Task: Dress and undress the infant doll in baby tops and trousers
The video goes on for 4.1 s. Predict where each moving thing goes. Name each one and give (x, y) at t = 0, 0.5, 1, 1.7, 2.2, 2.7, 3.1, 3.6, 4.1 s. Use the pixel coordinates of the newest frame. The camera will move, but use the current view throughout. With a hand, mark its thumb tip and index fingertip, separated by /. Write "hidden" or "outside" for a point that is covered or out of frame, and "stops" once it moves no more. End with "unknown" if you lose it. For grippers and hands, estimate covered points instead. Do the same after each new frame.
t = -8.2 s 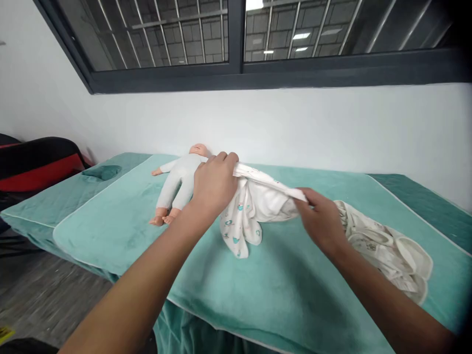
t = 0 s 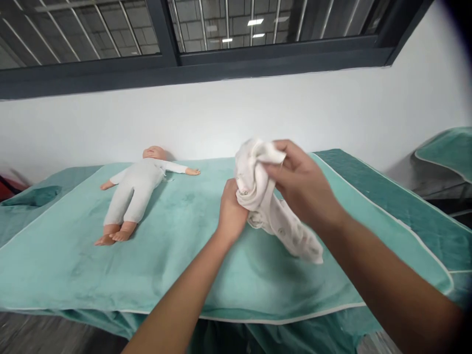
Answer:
cream long-sleeved baby top: (260, 182) (206, 201) (184, 209) (189, 209) (177, 178) (135, 274) (215, 224) (210, 209) (214, 212)
cream baby trousers: (295, 234) (287, 225) (320, 218) (348, 228) stops
right hand: (268, 165)/(260, 154) (255, 231)/(249, 214) (316, 209)/(314, 198) (211, 237)/(222, 198) (294, 131)/(276, 113) (196, 205)/(201, 156) (252, 169)/(243, 169) (266, 176)/(260, 170) (302, 183)/(287, 175)

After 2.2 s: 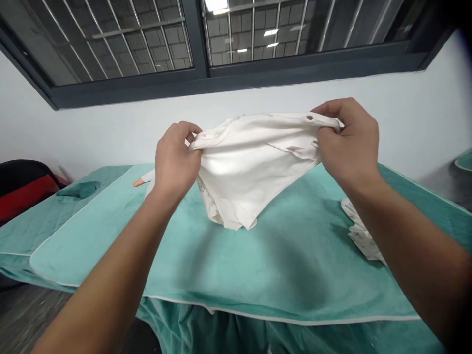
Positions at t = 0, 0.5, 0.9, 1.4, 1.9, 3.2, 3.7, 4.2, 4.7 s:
cream long-sleeved baby top: (251, 165) (239, 234) (263, 212) (261, 198) (257, 202) (253, 198) (251, 198) (256, 199) (256, 199)
left hand: (198, 149)/(202, 138) (244, 168)/(246, 162) (224, 201)/(232, 195) (218, 178)/(227, 165) (202, 178)/(208, 175) (240, 184)/(231, 178) (239, 184)/(231, 181) (243, 191)/(233, 185) (243, 196)/(237, 189)
right hand: (333, 132)/(314, 115) (244, 194)/(247, 153) (289, 167)/(279, 166) (299, 174)/(291, 169) (333, 183)/(317, 176) (265, 188)/(269, 174) (261, 182)/(267, 176) (251, 191)/(254, 183) (253, 214)/(253, 203)

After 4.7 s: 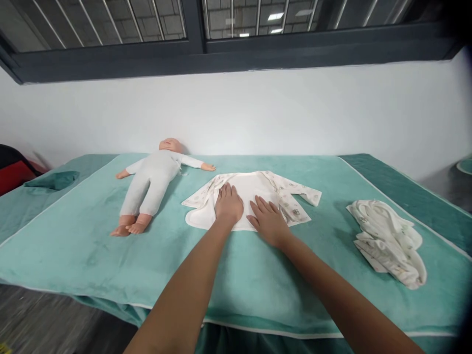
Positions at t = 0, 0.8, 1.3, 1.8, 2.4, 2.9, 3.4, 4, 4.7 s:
right hand: (249, 216)/(250, 202) (268, 226)/(268, 230) (223, 225)/(226, 226) (225, 231)/(219, 229) (287, 207)/(281, 200) (307, 192)/(315, 192) (309, 183)/(310, 173) (312, 184)/(317, 183) (315, 182)/(317, 170)

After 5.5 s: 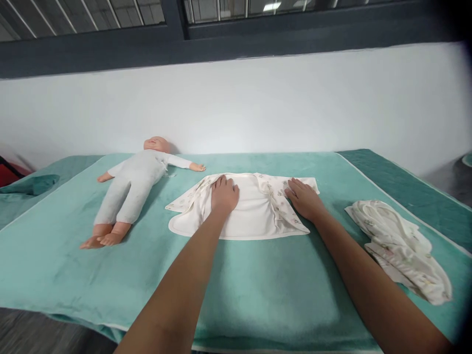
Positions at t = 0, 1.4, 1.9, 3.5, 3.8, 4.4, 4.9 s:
infant doll: (140, 171) (140, 171) (140, 171) (246, 200) (247, 203) (245, 208) (245, 208)
cream long-sleeved baby top: (247, 206) (245, 201) (282, 216) (282, 216) (282, 216) (221, 224) (219, 224)
left hand: (235, 185)/(233, 183) (257, 205)/(264, 199) (159, 220)/(170, 207) (238, 212)/(226, 195) (227, 210)/(222, 199) (199, 206)/(197, 197) (180, 191)/(183, 198)
right hand: (287, 190)/(286, 183) (294, 215)/(288, 207) (172, 174)/(176, 166) (244, 162)/(251, 154) (226, 166)/(227, 160) (208, 185)/(207, 181) (205, 187)/(211, 185)

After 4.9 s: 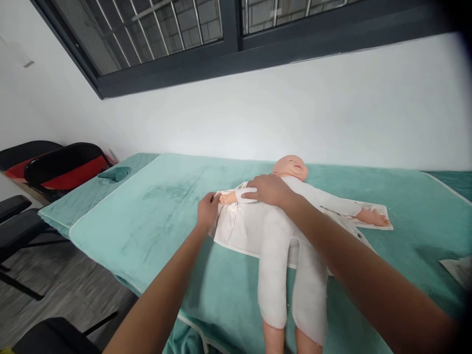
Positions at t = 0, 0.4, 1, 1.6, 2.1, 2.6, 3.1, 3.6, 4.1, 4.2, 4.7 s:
infant doll: (284, 224) (285, 225) (287, 223) (287, 216) (281, 215) stops
cream long-sleeved baby top: (247, 228) (244, 226) (235, 201) (234, 198) (244, 205) (244, 205) (244, 198) (245, 204) (243, 227) (242, 226) (238, 223)
left hand: (219, 194)/(220, 200) (224, 180)/(226, 189) (265, 187)/(268, 194) (270, 182)/(271, 191) (247, 200)/(253, 204) (206, 205)/(212, 192) (255, 217)/(253, 211) (290, 233)/(294, 244) (258, 198)/(262, 184) (251, 196)/(258, 184) (253, 186)/(254, 189)
right hand: (243, 195)/(248, 192) (246, 194)/(253, 194) (261, 189)/(256, 190) (310, 192)/(313, 187) (305, 193)/(305, 185) stops

